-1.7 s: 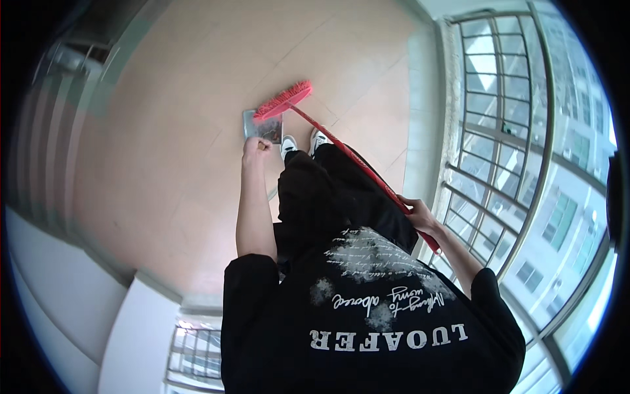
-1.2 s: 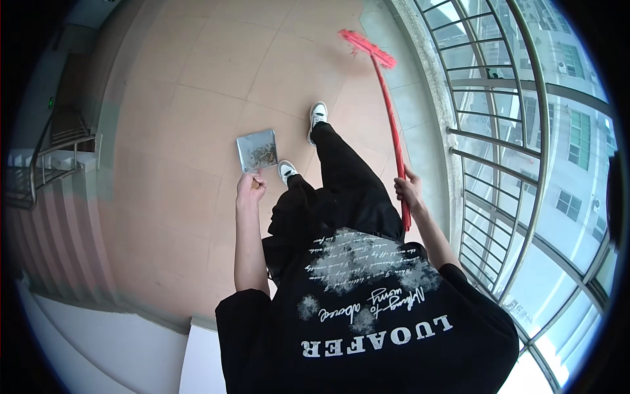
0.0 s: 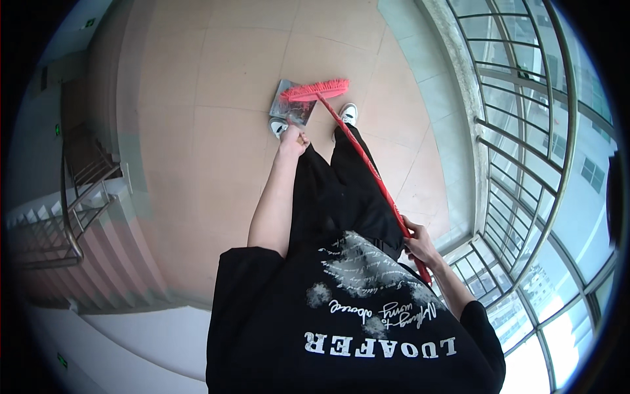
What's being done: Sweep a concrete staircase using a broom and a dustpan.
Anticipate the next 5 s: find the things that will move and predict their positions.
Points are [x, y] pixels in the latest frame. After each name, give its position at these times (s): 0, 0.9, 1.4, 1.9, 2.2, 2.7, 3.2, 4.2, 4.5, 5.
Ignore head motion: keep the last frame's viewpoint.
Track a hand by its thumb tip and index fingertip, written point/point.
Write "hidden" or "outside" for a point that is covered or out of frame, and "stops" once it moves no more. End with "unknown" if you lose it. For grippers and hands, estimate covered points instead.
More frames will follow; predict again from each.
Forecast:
red broom: [359, 151] [312, 36] [352, 109] [372, 88] [383, 106] [371, 117] [370, 90] [367, 16] [379, 63] [337, 109]
metal dustpan with red handle: [291, 108] [279, 98] [286, 101] [252, 107] [243, 109] [290, 41] [296, 49] [287, 34] [298, 42] [276, 43]
left hand: [298, 133]/[297, 128] [286, 124]/[283, 112] [278, 119]/[277, 111] [243, 140]/[249, 135] [221, 146]/[226, 142] [241, 80]/[245, 79] [239, 69]/[241, 69] [254, 60]/[254, 60] [262, 65]/[261, 64] [229, 73]/[227, 72]
right hand: [401, 239]/[400, 217] [333, 74]/[326, 73] [412, 162]/[405, 156] [385, 162]/[379, 156] [364, 147]/[361, 149] [347, 157]/[340, 153] [338, 101]/[333, 95] [344, 14]/[342, 19] [360, 114]/[357, 115] [317, 188]/[314, 195]

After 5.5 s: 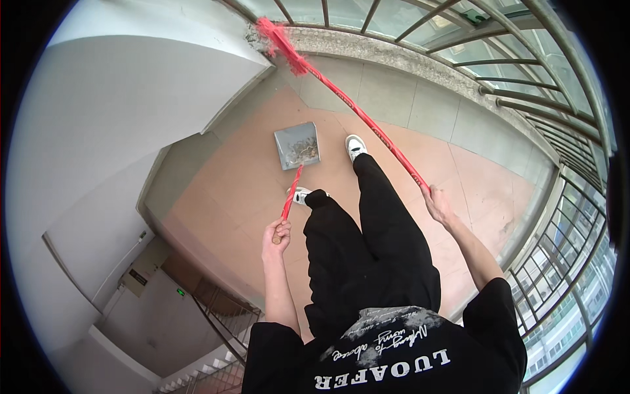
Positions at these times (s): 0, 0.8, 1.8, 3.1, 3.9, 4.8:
red broom: [349, 103] [321, 72] [306, 86] [392, 104] [402, 168] [395, 141]
metal dustpan with red handle: [298, 153] [293, 148] [296, 156] [331, 124] [328, 129] [320, 131]
left hand: [282, 219]/[281, 220] [275, 237]/[276, 236] [280, 242]/[280, 238] [326, 176]/[326, 175] [347, 151]/[347, 149] [341, 150]/[340, 148]
right hand: [423, 188]/[431, 199] [394, 128]/[404, 141] [382, 153]/[393, 164] [414, 150]/[416, 141] [445, 223]/[439, 200] [422, 165]/[418, 164]

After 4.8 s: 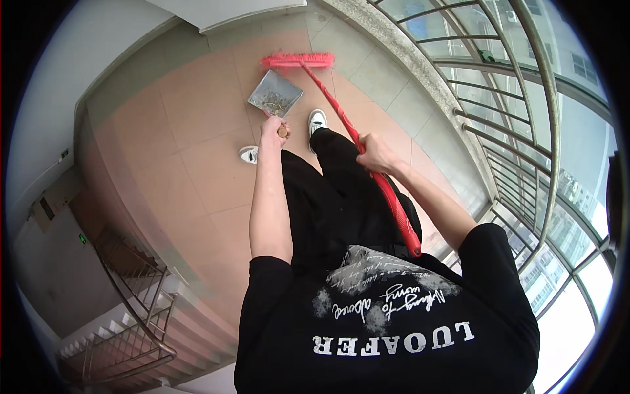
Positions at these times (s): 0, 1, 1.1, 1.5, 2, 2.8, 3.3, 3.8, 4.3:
red broom: [348, 126] [403, 87] [392, 84] [369, 133] [388, 126] [386, 139] [376, 91] [359, 74] [241, 60]
metal dustpan with red handle: [274, 98] [281, 103] [282, 106] [288, 111] [294, 109] [298, 109] [303, 98] [255, 128] [235, 153]
left hand: [286, 123]/[285, 122] [284, 141]/[283, 139] [285, 135]/[285, 133] [305, 131]/[304, 130] [306, 127]/[305, 126] [314, 122]/[312, 119] [299, 113]/[295, 108] [271, 149]/[263, 141] [248, 183]/[246, 175]
right hand: [366, 157]/[363, 155] [401, 103]/[400, 104] [389, 107]/[388, 108] [379, 154]/[375, 152] [414, 154]/[411, 143] [424, 166]/[422, 176] [439, 155]/[436, 143] [398, 104]/[393, 95] [297, 75]/[295, 78]

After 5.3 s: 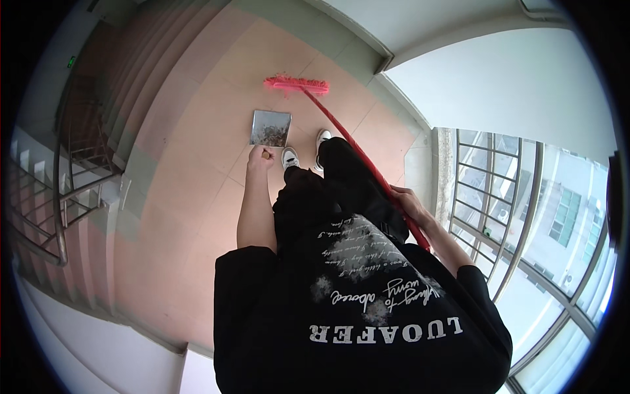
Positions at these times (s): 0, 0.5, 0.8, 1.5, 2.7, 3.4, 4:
red broom: [351, 141] [385, 134] [370, 151] [378, 177] [345, 147] [324, 215] [284, 152]
metal dustpan with red handle: [270, 131] [281, 107] [264, 133] [293, 161] [270, 154] [250, 161] [231, 155]
left hand: [273, 140]/[274, 136] [262, 135]/[263, 133] [243, 176]/[242, 175] [264, 195]/[264, 192] [264, 186]/[262, 178] [266, 174]/[263, 167] [237, 179]/[235, 172]
right hand: [391, 192]/[383, 190] [388, 171]/[380, 172] [374, 191]/[369, 195] [374, 216]/[372, 203] [350, 182]/[346, 173] [355, 254]/[350, 240] [319, 193]/[316, 180]

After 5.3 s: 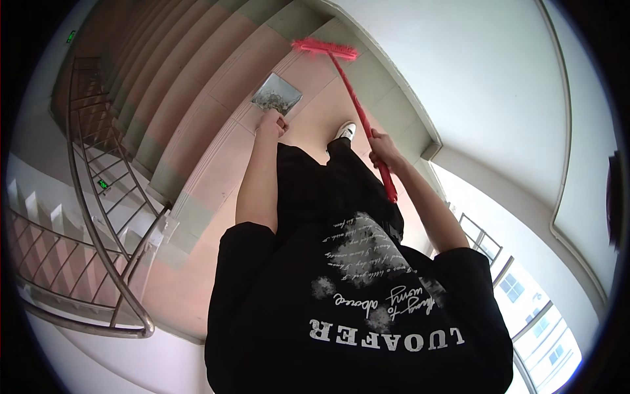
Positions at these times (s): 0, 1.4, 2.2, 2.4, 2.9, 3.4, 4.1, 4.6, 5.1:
red broom: [357, 105] [234, 116] [230, 86] [224, 87] [191, 93] [153, 135] [202, 143] [239, 97] [303, 77]
metal dustpan with red handle: [277, 97] [233, 169] [215, 175] [202, 175] [189, 174] [197, 164] [306, 155] [314, 157] [311, 149]
left hand: [290, 126]/[291, 122] [293, 210]/[291, 208] [269, 210]/[268, 209] [256, 206]/[255, 205] [235, 196]/[234, 195] [260, 163]/[259, 162] [360, 127]/[359, 128] [344, 144]/[343, 144] [318, 160]/[318, 160]
right hand: [374, 141]/[367, 145] [302, 112]/[299, 101] [298, 80]/[282, 71] [297, 76]/[278, 71] [277, 72]/[254, 70] [197, 106]/[186, 113] [234, 116]/[226, 122] [268, 45]/[248, 65] [313, 14]/[293, 37]

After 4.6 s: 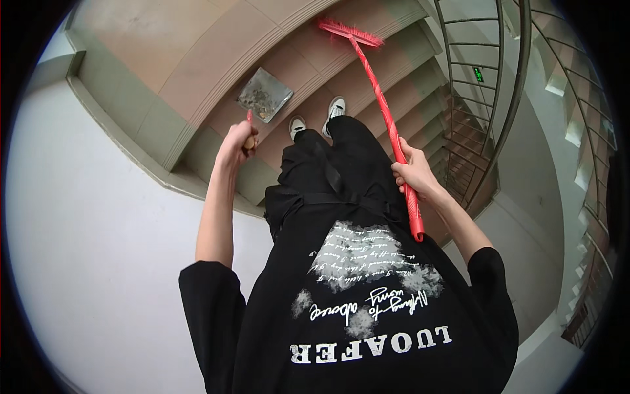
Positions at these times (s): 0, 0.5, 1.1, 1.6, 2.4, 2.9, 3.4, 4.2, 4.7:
red broom: [384, 106] [350, 161] [419, 147] [403, 118] [225, 97] [279, 68] [360, 95] [358, 67] [286, 84]
metal dustpan with red handle: [263, 98] [271, 102] [284, 101] [290, 93] [254, 175] [257, 176] [232, 125] [212, 109] [186, 89]
left hand: [246, 131]/[246, 131] [256, 97]/[256, 97] [274, 116]/[274, 117] [274, 147]/[273, 148] [299, 253]/[299, 251] [269, 276]/[270, 272] [216, 233]/[217, 227] [181, 146]/[181, 144] [169, 108]/[170, 106]
right hand: [395, 168]/[394, 139] [394, 224]/[385, 190] [451, 209]/[442, 199] [435, 174]/[437, 182] [290, 77]/[275, 75] [323, 63]/[308, 58] [446, 147]/[439, 129] [366, 118]/[368, 118] [312, 139]/[319, 126]

